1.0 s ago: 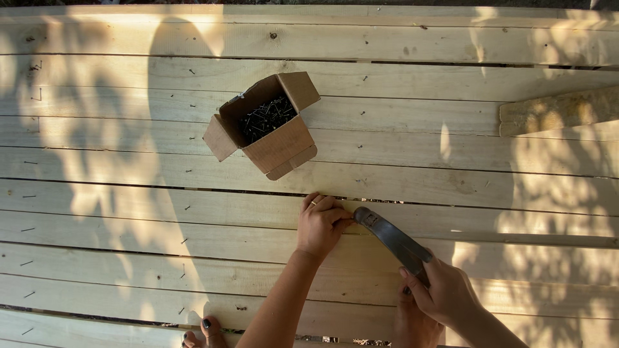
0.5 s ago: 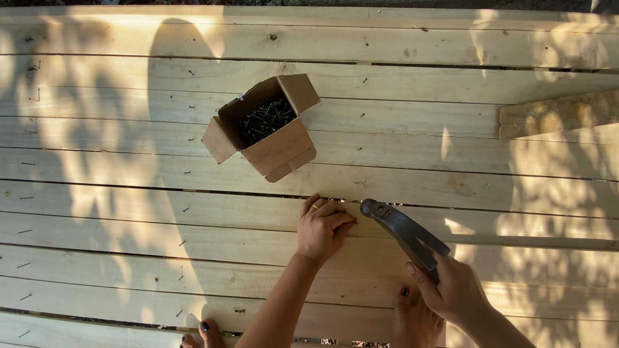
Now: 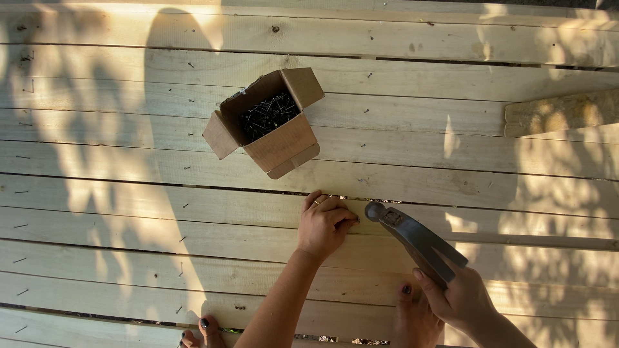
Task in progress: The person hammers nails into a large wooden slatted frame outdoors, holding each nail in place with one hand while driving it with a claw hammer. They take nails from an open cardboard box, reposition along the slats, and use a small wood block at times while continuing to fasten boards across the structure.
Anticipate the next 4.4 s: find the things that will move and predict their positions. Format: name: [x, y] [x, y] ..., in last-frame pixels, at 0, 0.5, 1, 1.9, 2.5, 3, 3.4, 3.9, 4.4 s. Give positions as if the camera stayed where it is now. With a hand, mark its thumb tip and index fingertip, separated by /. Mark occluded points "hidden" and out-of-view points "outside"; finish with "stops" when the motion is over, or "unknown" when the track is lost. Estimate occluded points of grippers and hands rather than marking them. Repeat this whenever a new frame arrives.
claw hammer: [422, 249] [421, 256] [382, 127] [395, 74] [399, 219] [430, 291] [429, 283] [403, 274] [420, 277]
open cardboard box of nails: [267, 122] [267, 122] [264, 118] [284, 172] [257, 194] [241, 233] stops
left hand: [354, 219]/[351, 218] [316, 210]/[325, 197] [277, 162]/[282, 146] [280, 193]/[282, 198] [283, 206]/[286, 200] [337, 253]/[340, 226] [344, 249]/[338, 214] [308, 242]/[322, 231] [276, 185]/[280, 186]
right hand: [418, 273]/[422, 248] [414, 273]/[415, 257] [374, 153]/[382, 144] [367, 92]/[383, 111] [372, 226]/[383, 231] [407, 295]/[414, 296] [407, 287]/[412, 292] [376, 278]/[385, 285] [391, 274]/[402, 276]

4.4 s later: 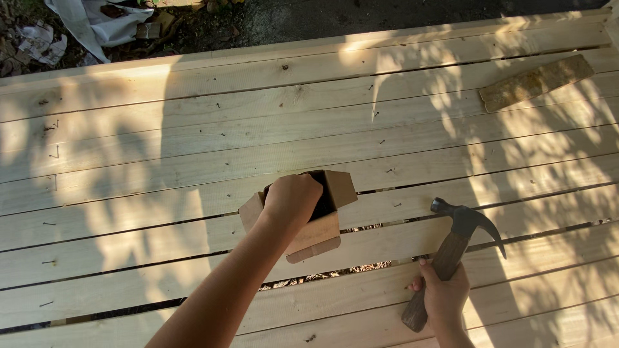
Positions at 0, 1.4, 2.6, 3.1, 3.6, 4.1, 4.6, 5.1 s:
claw hammer: [448, 254] [429, 247] [428, 252] [429, 250] [435, 270] [435, 266] [440, 260] [451, 258]
left hand: [298, 201]/[301, 201] [380, 231]/[383, 231] [386, 238]/[383, 231] [384, 236]/[376, 227] [388, 230]/[379, 221] [370, 251]/[366, 235] [367, 252]/[365, 233] [365, 242]/[361, 232]
right hand: [421, 260]/[432, 260] [406, 253]/[415, 256] [404, 261]/[413, 259] [405, 257]/[414, 258] [424, 284]/[436, 276] [423, 277]/[437, 270] [426, 273]/[438, 268] [435, 269]/[445, 268]

